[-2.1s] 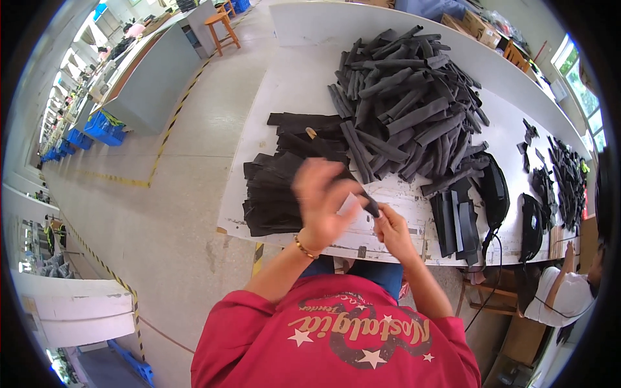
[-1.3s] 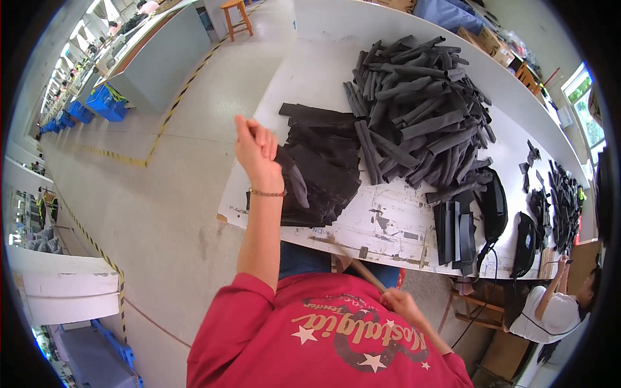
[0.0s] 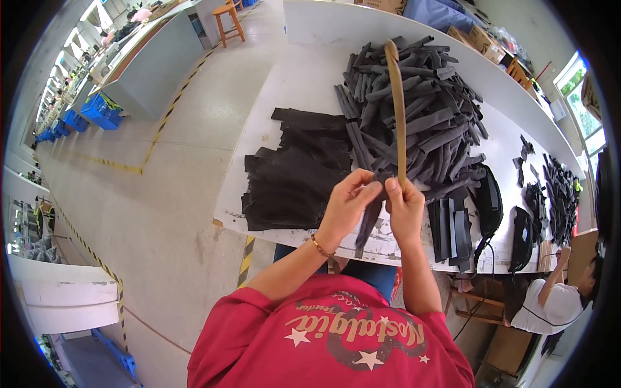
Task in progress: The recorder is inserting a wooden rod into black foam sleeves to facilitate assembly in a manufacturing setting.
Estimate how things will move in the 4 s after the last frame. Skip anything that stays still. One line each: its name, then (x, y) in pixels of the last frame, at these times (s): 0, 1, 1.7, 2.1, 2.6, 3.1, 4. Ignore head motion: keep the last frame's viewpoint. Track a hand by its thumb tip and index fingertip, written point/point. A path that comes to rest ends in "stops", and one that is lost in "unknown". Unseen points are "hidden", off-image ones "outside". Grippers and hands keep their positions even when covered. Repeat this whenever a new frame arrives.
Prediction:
wooden rod: (399, 114) (386, 180) (354, 184) (323, 182) (346, 222) (365, 246) (376, 155)
black foam sleeve: (370, 213) (362, 110) stops
black foam sleeve: hidden (317, 151) (353, 182) (325, 188) (337, 198) (369, 216) hidden
left hand: (374, 185)/(375, 180) (335, 179)/(337, 176) (368, 197)/(369, 194) (315, 171)/(324, 170) (324, 157)/(331, 162) (273, 129)/(294, 135) (353, 187)/(355, 185)
right hand: (389, 178)/(385, 190) (423, 212)/(416, 213) (391, 217)/(385, 210) (350, 224)/(346, 219) (363, 266)/(362, 273) (394, 282)/(393, 291) (392, 183)/(393, 179)

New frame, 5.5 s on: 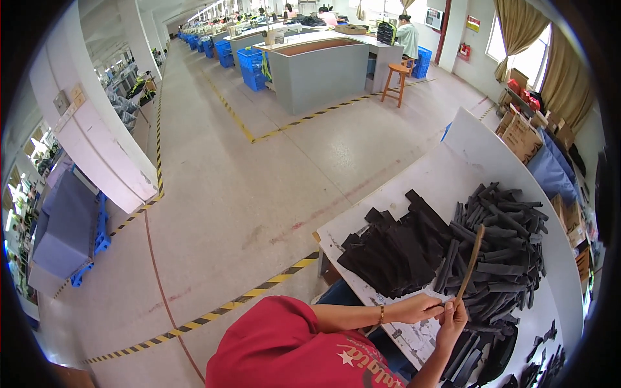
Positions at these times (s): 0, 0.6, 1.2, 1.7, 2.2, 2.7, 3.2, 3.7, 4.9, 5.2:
wooden rod: (471, 265) (559, 288) (487, 254) (496, 268) (474, 262) (465, 261) (420, 265) (459, 241) (431, 302) (421, 276)
black foam sleeve: hidden hidden (421, 308) (439, 296) (420, 305) (419, 294) (404, 286) (428, 264) (448, 193) (448, 193)
left hand: (442, 307)/(435, 314) (415, 341)/(403, 348) (450, 290)/(449, 284) (446, 291)/(450, 286) (445, 283)/(444, 284) (438, 261)/(436, 274) (418, 240)/(420, 257) (414, 217)/(418, 223) (432, 286)/(434, 284) (439, 261)/(440, 245)
right hand: (450, 303)/(448, 303) (531, 289)/(525, 283) (448, 294)/(453, 290) (451, 299)/(459, 285) (440, 297)/(441, 300) (433, 299)/(433, 301) (405, 305)/(409, 305) (455, 292)/(460, 287) (439, 335)/(439, 329) (422, 318)/(421, 310)

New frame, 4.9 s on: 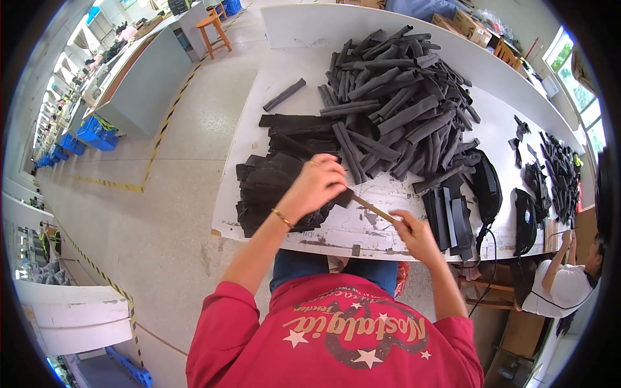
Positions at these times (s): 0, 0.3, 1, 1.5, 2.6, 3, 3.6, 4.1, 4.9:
wooden rod: (361, 201) (327, 187) (343, 231) (337, 232) (366, 176) (336, 148) (386, 88) (363, 133) (376, 200)
black foam sleeve: (325, 182) (323, 187) (315, 208) (305, 206) (321, 196) (349, 203) (375, 195) (346, 204) (390, 171)
left hand: (343, 191)/(343, 187) (318, 169)/(304, 154) (300, 158)/(313, 159) (302, 175)/(314, 188) (288, 152)/(300, 159) (368, 204)/(369, 191) (357, 185)/(359, 187) (327, 171)/(340, 177) (316, 183)/(314, 178)
right hand: (396, 225)/(393, 218) (363, 223)/(357, 216) (366, 269)/(361, 270) (363, 269)/(360, 271) (364, 242)/(373, 225) (372, 191)/(371, 195) (393, 153)/(387, 164) (366, 185)/(367, 184) (414, 222)/(412, 213)

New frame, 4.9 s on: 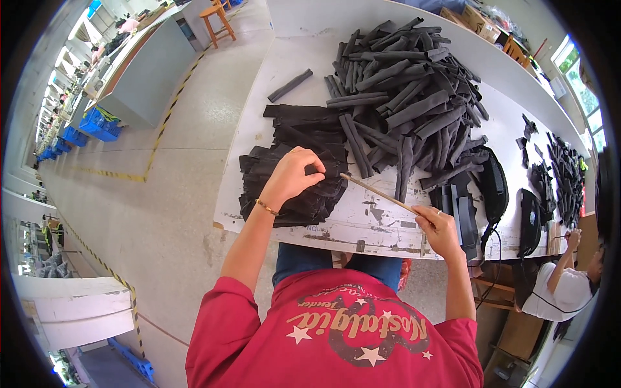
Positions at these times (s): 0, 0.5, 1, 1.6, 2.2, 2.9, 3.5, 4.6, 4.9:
wooden rod: (382, 195) (342, 185) (331, 213) (394, 169) (464, 93) (455, 81) (384, 121) (382, 185) (371, 189)
black foam sleeve: (310, 167) (343, 187) (315, 197) (340, 195) (405, 189) (409, 174) (364, 181) (425, 163) (425, 163)
left hand: (321, 177)/(319, 171) (345, 186)/(336, 172) (302, 164)/(314, 169) (295, 147)/(308, 157) (392, 233)/(389, 243) (380, 236)/(383, 237) (353, 161)/(361, 167) (320, 173)/(318, 168) (330, 176)/(328, 171)
right hand: (421, 219)/(418, 210) (374, 217)/(365, 204) (349, 242)/(345, 238) (365, 221)/(369, 211) (427, 144)/(418, 149) (437, 127)/(430, 140) (374, 182)/(373, 183) (425, 211)/(425, 203) (411, 210)/(409, 198)

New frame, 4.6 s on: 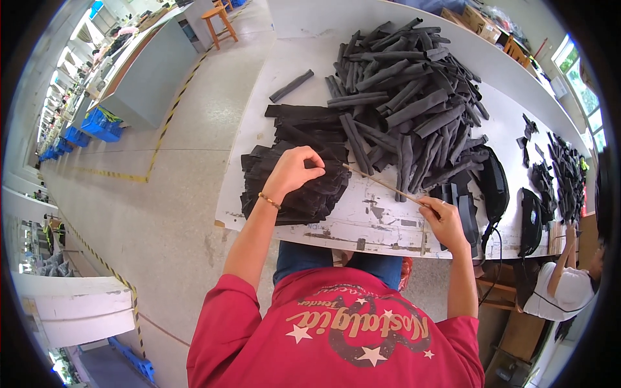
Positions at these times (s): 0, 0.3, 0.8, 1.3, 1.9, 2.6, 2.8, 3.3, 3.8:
wooden rod: (382, 183) (371, 187) (330, 179) (333, 203) (381, 267) (363, 146) (387, 114) (442, 74) (375, 105)
black foam sleeve: (312, 161) (316, 166) (328, 179) (325, 189) (311, 180) (364, 199) (384, 193) (398, 170) (362, 198)
left hand: (321, 171)/(318, 166) (330, 174)/(328, 169) (320, 169)/(329, 165) (315, 158)/(323, 162) (260, 138)/(273, 146) (370, 197)/(368, 174) (385, 205)/(388, 209) (359, 219)/(360, 228) (352, 161)/(359, 167)
right hand: (425, 209)/(424, 201) (410, 208)/(409, 196) (349, 215)/(349, 220) (349, 236)/(344, 235) (399, 291)/(402, 287) (374, 194)/(376, 196) (396, 173)/(397, 179) (430, 124)/(422, 136) (381, 161)/(381, 165)

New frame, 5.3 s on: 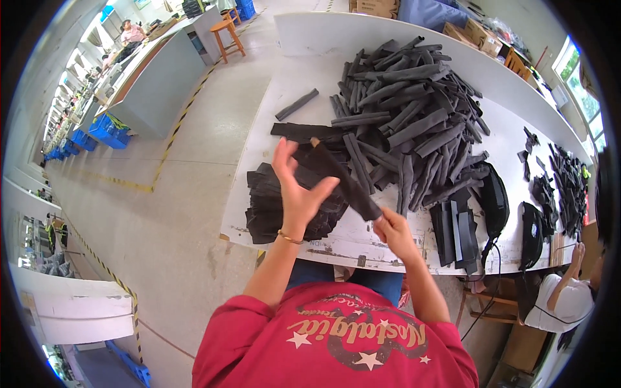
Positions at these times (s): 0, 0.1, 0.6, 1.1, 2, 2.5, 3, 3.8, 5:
wooden rod: (347, 181) (331, 188) (336, 217) (362, 220) (349, 237) (358, 227) (359, 253) (369, 147) (454, 117)
black foam sleeve: (344, 180) (328, 190) (327, 200) (351, 199) (331, 197) (342, 190) (321, 208) (344, 204) (395, 209)
left hand: (340, 178)/(327, 158) (322, 174)/(326, 167) (322, 172)/(329, 176) (336, 168)/(353, 173) (320, 174)/(332, 180) (336, 184)/(353, 192) (297, 164)/(309, 172) (336, 173)/(335, 173) (381, 251)/(381, 263)
right hand: (375, 217)/(369, 216) (363, 223)/(358, 223) (352, 253)/(348, 251) (371, 260)/(363, 262) (370, 280)/(366, 280) (372, 271)/(366, 273) (385, 291)/(386, 293) (360, 209)/(359, 205) (418, 161)/(413, 166)

